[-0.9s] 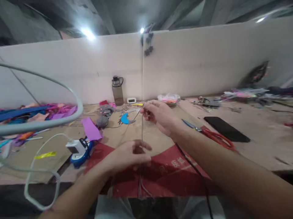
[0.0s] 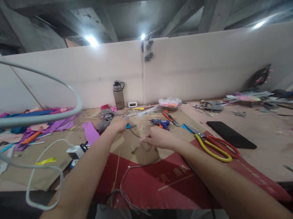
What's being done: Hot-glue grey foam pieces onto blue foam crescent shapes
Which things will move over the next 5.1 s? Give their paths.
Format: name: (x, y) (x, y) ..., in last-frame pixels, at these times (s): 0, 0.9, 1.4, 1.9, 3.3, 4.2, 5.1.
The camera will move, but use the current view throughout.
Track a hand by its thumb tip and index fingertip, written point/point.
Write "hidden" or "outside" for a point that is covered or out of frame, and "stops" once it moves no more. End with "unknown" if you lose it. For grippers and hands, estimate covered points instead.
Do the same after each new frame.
blue foam crescent with grey tip: hidden (142, 125) (141, 113) (133, 116) (127, 116) stops
dark blue hot glue gun: (161, 123) (161, 123) (161, 123) (161, 123) (165, 107) (155, 114) (155, 114)
thin grey string: (153, 162) (157, 156) stops
right hand: (142, 138)/(150, 144) (146, 124)/(147, 125) (155, 115)/(157, 119) (146, 123)/(148, 124) (162, 117)/(161, 110) (154, 121)/(151, 116) (154, 121)/(151, 115)

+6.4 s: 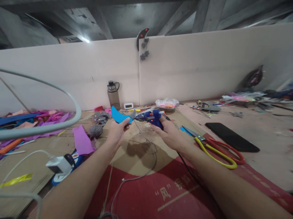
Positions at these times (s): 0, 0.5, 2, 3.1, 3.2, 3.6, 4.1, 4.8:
blue foam crescent with grey tip: (120, 117) (119, 118) (126, 119) (126, 120) (126, 120) (128, 120) (133, 121) (137, 122)
dark blue hot glue gun: (153, 117) (156, 115) (157, 113) (168, 127) (168, 127) (168, 127) hidden hidden
left hand: (131, 118)/(128, 119) (130, 118)/(126, 119) (135, 122)/(133, 122) (135, 121)/(132, 122) (136, 121)/(133, 122) (140, 123)/(136, 122) (143, 126)/(141, 122) (146, 130)/(144, 129)
right hand: (152, 124)/(149, 119) (154, 121)/(152, 120) (156, 118)/(154, 119) (144, 124)/(143, 125) (144, 124)/(143, 126) (144, 123)/(143, 127) (144, 124)/(145, 126) (145, 126)/(149, 128)

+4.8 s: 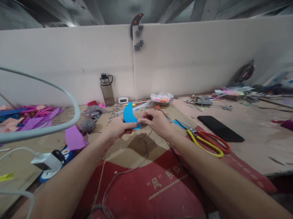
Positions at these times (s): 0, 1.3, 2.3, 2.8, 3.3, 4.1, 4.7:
blue foam crescent with grey tip: (130, 116) (134, 119) (135, 118) (137, 116) (136, 116) (127, 122) (125, 120)
left hand: (139, 124)/(137, 123) (141, 133)/(138, 130) (140, 133)/(140, 126) (140, 129)/(137, 132) (129, 113)/(139, 124) (128, 115)/(128, 116) (129, 114)/(128, 113)
right hand: (138, 120)/(142, 122) (137, 123)/(144, 126) (139, 127)/(146, 129) (141, 122)/(146, 125) (143, 119)/(142, 122) (140, 122)/(137, 117) (139, 124)/(133, 124)

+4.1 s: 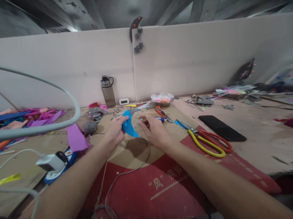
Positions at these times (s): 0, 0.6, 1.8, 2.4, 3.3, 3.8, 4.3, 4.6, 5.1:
blue foam crescent with grey tip: (128, 123) (126, 121) (121, 120) (122, 121) (123, 121) stops
dark blue hot glue gun: (160, 120) (160, 120) hidden (146, 111) (144, 113) (144, 112) stops
left hand: (129, 116)/(129, 117) (130, 115)/(129, 115) (125, 115)/(124, 114) (125, 115)/(125, 116) (126, 115)/(126, 116) (128, 117)/(127, 117) stops
right hand: (141, 123)/(138, 118) (140, 125)/(134, 125) unknown

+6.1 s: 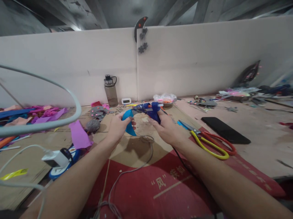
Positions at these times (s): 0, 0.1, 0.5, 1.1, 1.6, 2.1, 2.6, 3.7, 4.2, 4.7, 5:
blue foam crescent with grey tip: (128, 122) (129, 122) (127, 121) (132, 127) (131, 123) (130, 123) (132, 124) (137, 127) stops
dark blue hot glue gun: (152, 109) (153, 108) (159, 103) (157, 113) (154, 117) (164, 119) stops
left hand: (134, 118)/(133, 118) (134, 118)/(133, 118) (132, 118)/(131, 118) (139, 122)/(138, 123) (136, 118)/(135, 118) (136, 117)/(135, 118) (137, 119)/(136, 120) (143, 127)/(144, 127) (142, 129)/(142, 129) stops
right hand: (150, 118)/(147, 112) (150, 117)/(148, 111) (155, 111)/(155, 109) (154, 116)/(155, 117) (153, 117)/(154, 117) (142, 124)/(142, 120) (143, 121)/(142, 124) (147, 119)/(147, 121) (149, 119)/(148, 121) stops

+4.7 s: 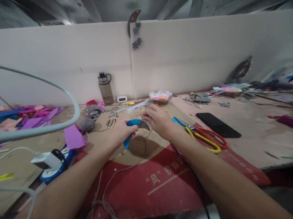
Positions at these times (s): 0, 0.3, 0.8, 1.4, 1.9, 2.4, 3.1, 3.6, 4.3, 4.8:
blue foam crescent with grey tip: (130, 125) (131, 125) (131, 122) (136, 123) (137, 111) (137, 110) (134, 112) (124, 108) (115, 104) (112, 107)
dark blue hot glue gun: (157, 116) (157, 116) (157, 116) (157, 116) (157, 116) (157, 116) (157, 116) (157, 116) (152, 117) (152, 100)
left hand: (138, 128)/(137, 129) (138, 127)/(137, 128) (140, 125)/(139, 125) (137, 124)/(138, 120) (132, 113)/(136, 122) (137, 118)/(139, 122) (138, 124)/(138, 121) (131, 116)/(130, 115) (122, 112)/(120, 112) (120, 112)/(117, 113)
right hand: (143, 116)/(142, 119) (143, 115)/(144, 118) (142, 118)/(143, 122) (141, 121)/(144, 124) (142, 118)/(144, 120) (142, 119)/(144, 122) (140, 123)/(142, 123) (137, 124)/(136, 115) (154, 122)/(157, 122) (151, 114)/(149, 104)

